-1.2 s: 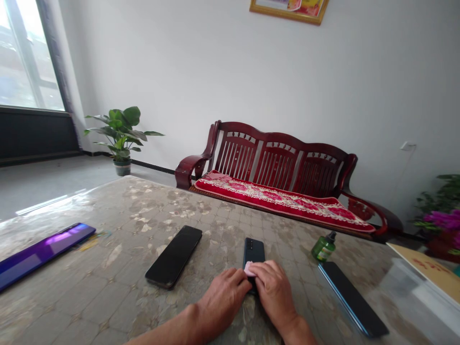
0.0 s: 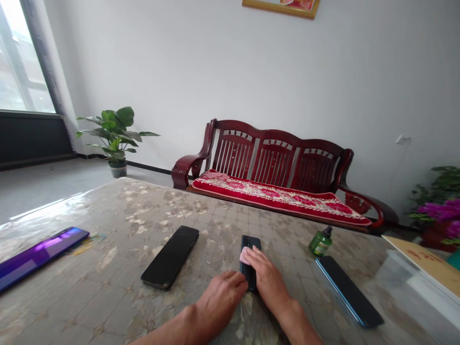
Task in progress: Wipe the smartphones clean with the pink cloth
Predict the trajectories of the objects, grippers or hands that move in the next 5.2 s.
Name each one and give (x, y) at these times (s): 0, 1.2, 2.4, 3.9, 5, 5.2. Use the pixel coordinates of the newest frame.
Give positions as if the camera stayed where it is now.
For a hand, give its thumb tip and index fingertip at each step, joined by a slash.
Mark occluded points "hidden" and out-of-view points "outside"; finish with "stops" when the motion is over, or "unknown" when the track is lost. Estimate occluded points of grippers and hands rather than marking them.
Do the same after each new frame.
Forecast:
dark blue smartphone: (251, 261) (251, 262) (252, 262) (253, 262) (255, 260) (259, 255)
pink cloth: (246, 256) (243, 262) (244, 261) (246, 261) (245, 274) (252, 269)
left hand: (239, 294)/(245, 299) (238, 298)/(245, 301) (239, 299)/(246, 299) (241, 298)/(248, 299) (232, 275)/(241, 275) (234, 272)/(250, 256)
right hand: (257, 267)/(241, 253) (255, 272)/(238, 259) (253, 270)/(238, 260) (256, 271)/(241, 260) (249, 289)/(240, 274) (259, 279)/(247, 271)

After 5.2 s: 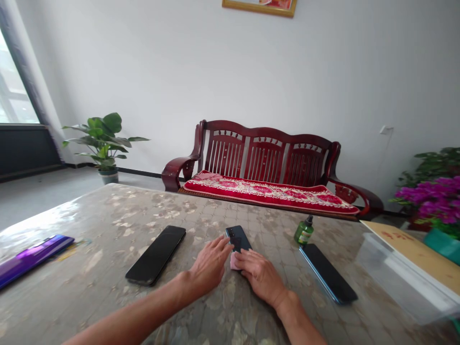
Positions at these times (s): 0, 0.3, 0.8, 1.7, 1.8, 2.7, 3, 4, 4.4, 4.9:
dark blue smartphone: (242, 247) (245, 243) (246, 243) (234, 249) stops
pink cloth: (236, 261) (241, 257) (243, 255) (247, 252) (247, 251) (246, 244) (243, 247) (244, 246) stops
left hand: (218, 266)/(234, 249) (228, 263)/(240, 239) (238, 257)/(244, 235) (227, 261)/(230, 237) (227, 259)/(230, 238) (227, 263)/(230, 245) stops
right hand: (242, 270)/(230, 263) (248, 263)/(235, 260) (249, 263)/(237, 260) (252, 257)/(242, 252) (252, 256)/(242, 250) (251, 255)/(241, 242) (248, 259)/(238, 245) (249, 260)/(239, 243) (249, 259)/(239, 244) (249, 255)/(240, 242)

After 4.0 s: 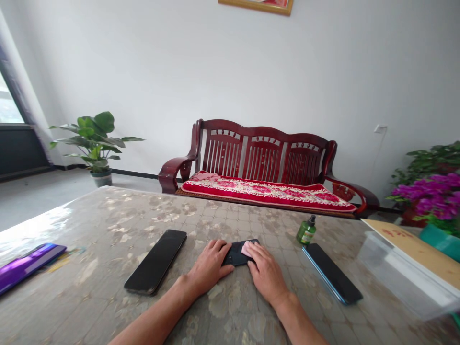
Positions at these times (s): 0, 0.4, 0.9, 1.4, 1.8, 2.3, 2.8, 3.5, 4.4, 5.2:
right hand: (254, 263)/(242, 246) (254, 262)/(243, 246) (253, 258)/(243, 245) (253, 256)/(247, 240) (250, 258)/(242, 243) (249, 260)/(240, 245) (248, 263)/(240, 245) (248, 260)/(240, 245) (243, 263)/(235, 246) (248, 260)/(242, 244)

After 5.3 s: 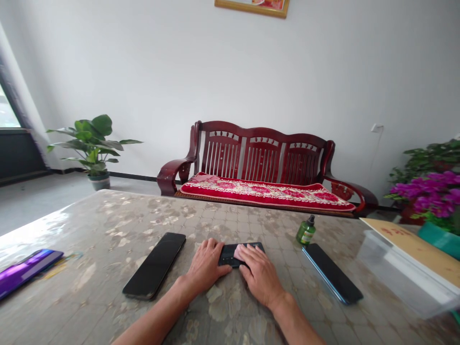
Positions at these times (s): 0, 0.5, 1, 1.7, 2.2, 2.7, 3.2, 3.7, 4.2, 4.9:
pink cloth: (239, 252) (238, 254) (243, 248) (246, 247) (249, 248) (249, 247) (250, 249) (246, 241) stops
left hand: (227, 266)/(225, 249) (227, 277)/(220, 253) (228, 276)/(224, 251) (234, 277)/(230, 257) (233, 275)/(228, 258) (232, 273)/(225, 256) (232, 274)/(227, 255) stops
right hand: (243, 266)/(234, 250) (241, 268)/(233, 254) (246, 264)/(239, 246) (250, 260)/(242, 245) (251, 265)/(245, 246) (249, 269)/(245, 246) (259, 256)/(247, 245) (254, 251)/(244, 238) (251, 251)/(242, 239) (250, 254)/(242, 239)

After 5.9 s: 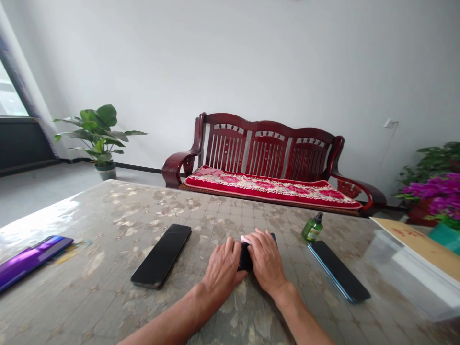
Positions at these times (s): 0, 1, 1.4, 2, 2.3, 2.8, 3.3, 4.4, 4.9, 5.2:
pink cloth: (246, 239) (256, 234) (245, 238) (245, 237) (242, 239) (244, 242) (244, 247) (250, 243) stops
left hand: (239, 271)/(242, 252) (241, 273)/(241, 253) (240, 271)/(241, 250) (240, 271)/(240, 250) (241, 271)/(240, 249) (244, 272)/(239, 255) (244, 271)/(239, 257) stops
right hand: (250, 246)/(243, 238) (265, 244)/(253, 233) (252, 248)/(243, 237) (254, 251)/(243, 236) (251, 253)/(239, 238) (249, 254)/(241, 241) (249, 260)/(239, 246) (254, 256)/(245, 243) (257, 254)/(246, 242) (257, 252)/(248, 240)

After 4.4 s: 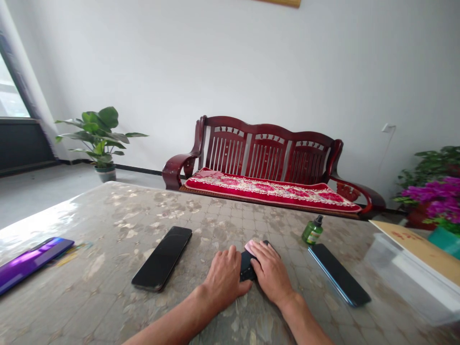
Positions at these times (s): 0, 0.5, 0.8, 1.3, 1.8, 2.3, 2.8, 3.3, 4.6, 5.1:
dark blue smartphone: (250, 263) (250, 262) (250, 262) (249, 260) (250, 260) (253, 255) (252, 253) (251, 254) (252, 254) (261, 267)
pink cloth: (250, 246) (251, 246) (251, 245) (253, 245) (253, 247) (247, 248) (248, 242) (252, 240) (263, 237) (258, 240)
left hand: (247, 280)/(241, 265) (247, 279)/(240, 263) (247, 279)/(240, 262) (243, 275)/(238, 261) (245, 280)/(237, 264) (243, 262)/(238, 260) (242, 260)/(236, 262) (240, 259)/(235, 261) (241, 275)/(246, 269) (267, 310)/(266, 290)
right hand: (255, 259)/(246, 246) (257, 257)/(247, 245) (257, 255)/(248, 243) (257, 257)/(248, 244) (256, 260)/(248, 245) (255, 259)/(243, 247) (258, 253)/(247, 241) (261, 251)/(250, 238) (272, 240)/(265, 234) (265, 243)/(255, 238)

